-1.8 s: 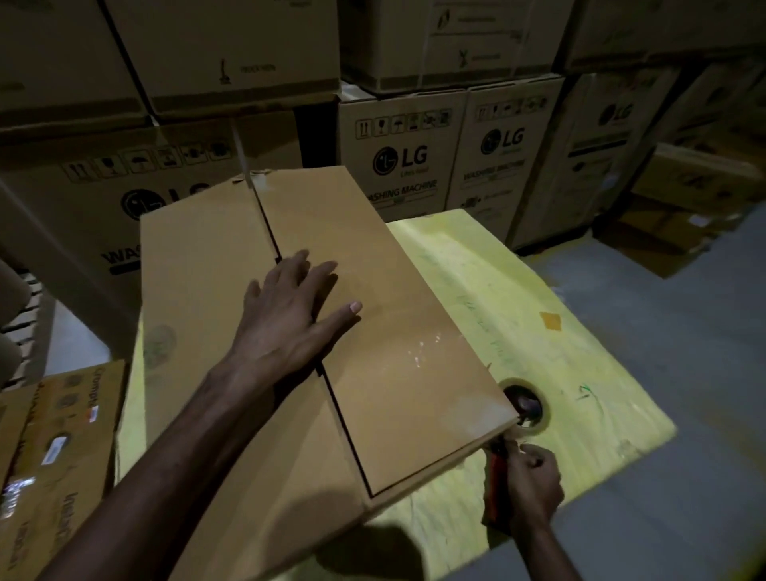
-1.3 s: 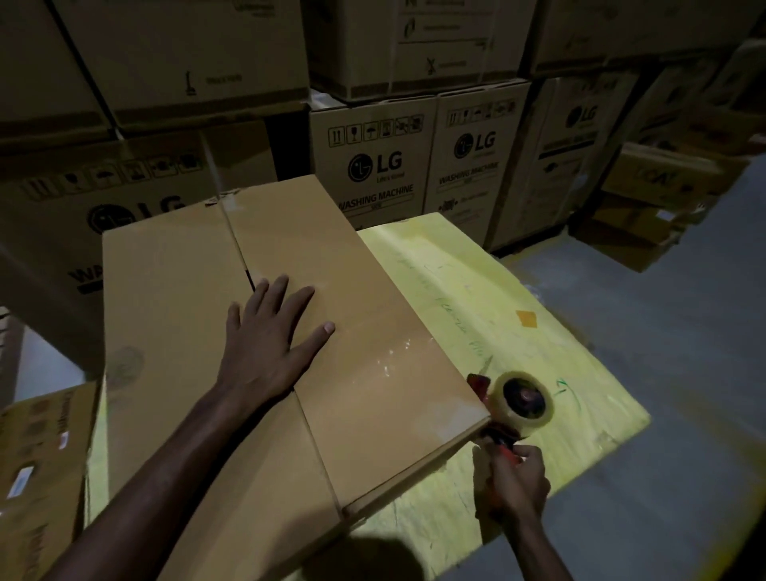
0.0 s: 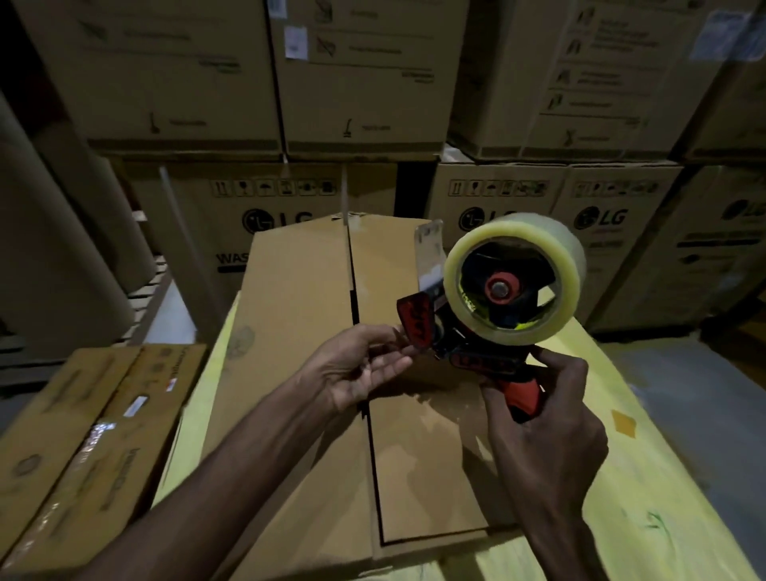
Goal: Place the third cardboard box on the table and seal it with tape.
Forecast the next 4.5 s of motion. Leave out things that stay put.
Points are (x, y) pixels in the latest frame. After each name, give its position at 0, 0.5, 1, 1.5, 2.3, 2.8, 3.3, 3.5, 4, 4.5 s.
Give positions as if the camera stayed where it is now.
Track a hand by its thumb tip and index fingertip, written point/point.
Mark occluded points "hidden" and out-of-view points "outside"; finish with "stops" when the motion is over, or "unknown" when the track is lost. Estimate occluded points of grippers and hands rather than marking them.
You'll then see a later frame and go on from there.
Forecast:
red tape dispenser with clear tape roll: (497, 311) (405, 240) (299, 183) (333, 202) (333, 188) (331, 182) (328, 178) (325, 181) (324, 184) (319, 184)
left hand: (403, 339)/(411, 341) (364, 318)/(369, 310) (326, 271)/(328, 267) (341, 235)/(342, 245) (335, 227)/(336, 229) (344, 225)/(340, 230) (337, 210)/(344, 210) (338, 216)/(341, 218) (335, 219)/(338, 218) (337, 233)/(344, 229)
right hand: (480, 387)/(538, 357) (422, 320)/(478, 283) (385, 282)/(431, 234) (367, 279)/(385, 276) (346, 240)/(364, 245) (345, 228)/(364, 235) (343, 228)/(362, 232) (342, 233)/(360, 236) (340, 236)/(359, 235) (337, 239)/(356, 236)

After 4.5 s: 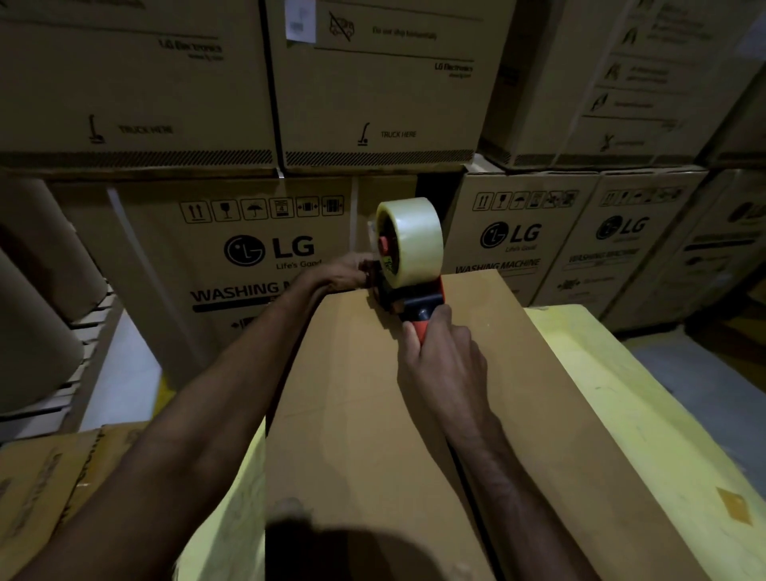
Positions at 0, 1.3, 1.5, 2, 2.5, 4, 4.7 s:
plain brown cardboard box: (431, 431) (441, 460) (441, 466) (453, 493) (472, 523) outside outside
red tape dispenser with clear tape roll: (408, 264) (417, 300) (434, 338) (432, 340) (483, 431) outside outside
left hand: (375, 287)/(385, 281) (383, 290)/(379, 312) (386, 285)/(378, 312) (408, 338)/(421, 324) (419, 339)/(423, 306) (467, 573)/(496, 527) outside/(517, 502)
right hand: (408, 322)/(428, 311) (420, 359)/(441, 350) (438, 404)/(461, 398) (438, 409)/(461, 399) (490, 522)/(517, 516) outside unknown

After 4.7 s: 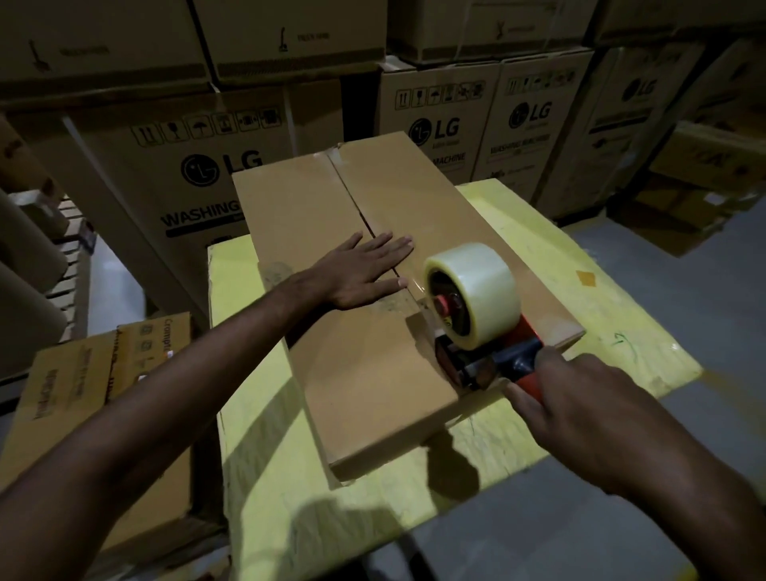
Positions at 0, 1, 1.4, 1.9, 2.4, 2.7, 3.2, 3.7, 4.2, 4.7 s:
plain brown cardboard box: (389, 294) (398, 292) (405, 294) (426, 300) (424, 295) (431, 290) (429, 293) (393, 280) (380, 266) (380, 266)
red tape dispenser with clear tape roll: (476, 320) (509, 355) (539, 422) (536, 468) (505, 468) (486, 448) (528, 489) (524, 466) (486, 449) (436, 437)
left hand: (404, 281)/(410, 240) (453, 414)/(467, 329) (451, 413)/(482, 334) (466, 412)/(497, 357) (454, 411)/(499, 363) (473, 408)/(505, 369) (461, 428)/(477, 373) (419, 425)/(431, 374) (397, 388)/(418, 433) (376, 451)/(393, 452)
right hand: (498, 376)/(532, 389) (528, 423)/(561, 429) (554, 508)/(568, 476) (540, 547)/(562, 497) (509, 527)/(522, 499) (487, 511)/(499, 467) (501, 528)/(505, 553) (496, 504)/(494, 532) (471, 505)/(473, 496) (455, 501)/(448, 478)

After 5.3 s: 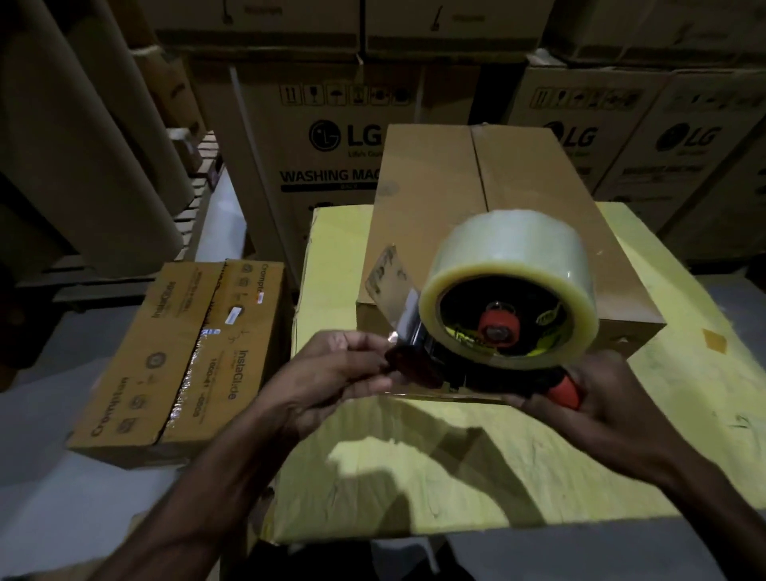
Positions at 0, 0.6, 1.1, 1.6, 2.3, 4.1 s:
red tape dispenser with clear tape roll: (497, 317) (488, 244) (556, 253) (559, 252) (555, 269) (552, 248)
left hand: (389, 367)/(400, 359) (369, 280)/(370, 286) (348, 284)/(337, 299) (349, 287)/(341, 303) (339, 327)/(325, 326) (396, 284)/(354, 248)
right hand: (495, 395)/(511, 387) (532, 299)/(529, 292) (593, 303)/(577, 284) (597, 297)/(569, 276) (600, 321)/(565, 289) (623, 288)/(602, 272)

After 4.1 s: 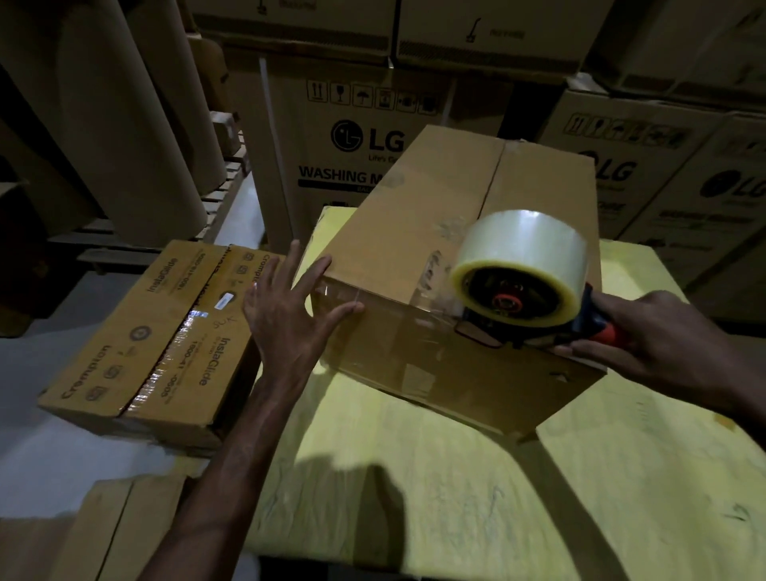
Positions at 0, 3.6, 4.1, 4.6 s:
plain brown cardboard box: (461, 276) hidden (511, 264) (503, 262)
red tape dispenser with clear tape roll: (517, 287) hidden (640, 472) (683, 499)

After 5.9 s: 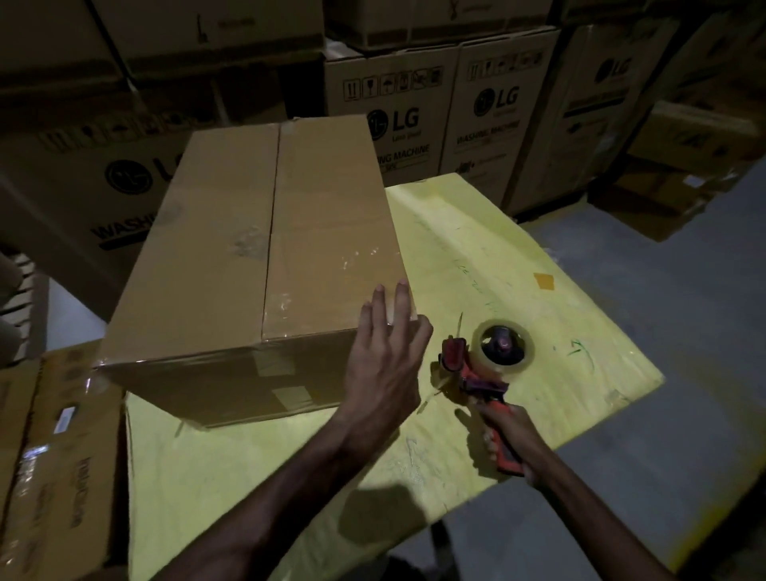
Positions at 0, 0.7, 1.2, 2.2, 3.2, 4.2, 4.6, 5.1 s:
plain brown cardboard box: (269, 270) (253, 276) (256, 276) (260, 273) (258, 263) (178, 267) (209, 261) (238, 250)
red tape dispenser with clear tape roll: (488, 374) (459, 386) stops
left hand: (400, 369)/(409, 316) (331, 330)/(331, 298) (256, 333)/(248, 320) (66, 368)/(118, 313) (150, 362)/(176, 279) outside/(7, 377) (254, 312)/(209, 275) (145, 253)/(135, 242)
right hand: (473, 403)/(485, 425) (430, 314)/(435, 294) (274, 335)/(269, 319) (431, 343)/(368, 260) (366, 326)/(345, 258) (147, 318)/(197, 263) (320, 170)/(363, 162) (333, 275)/(385, 257)

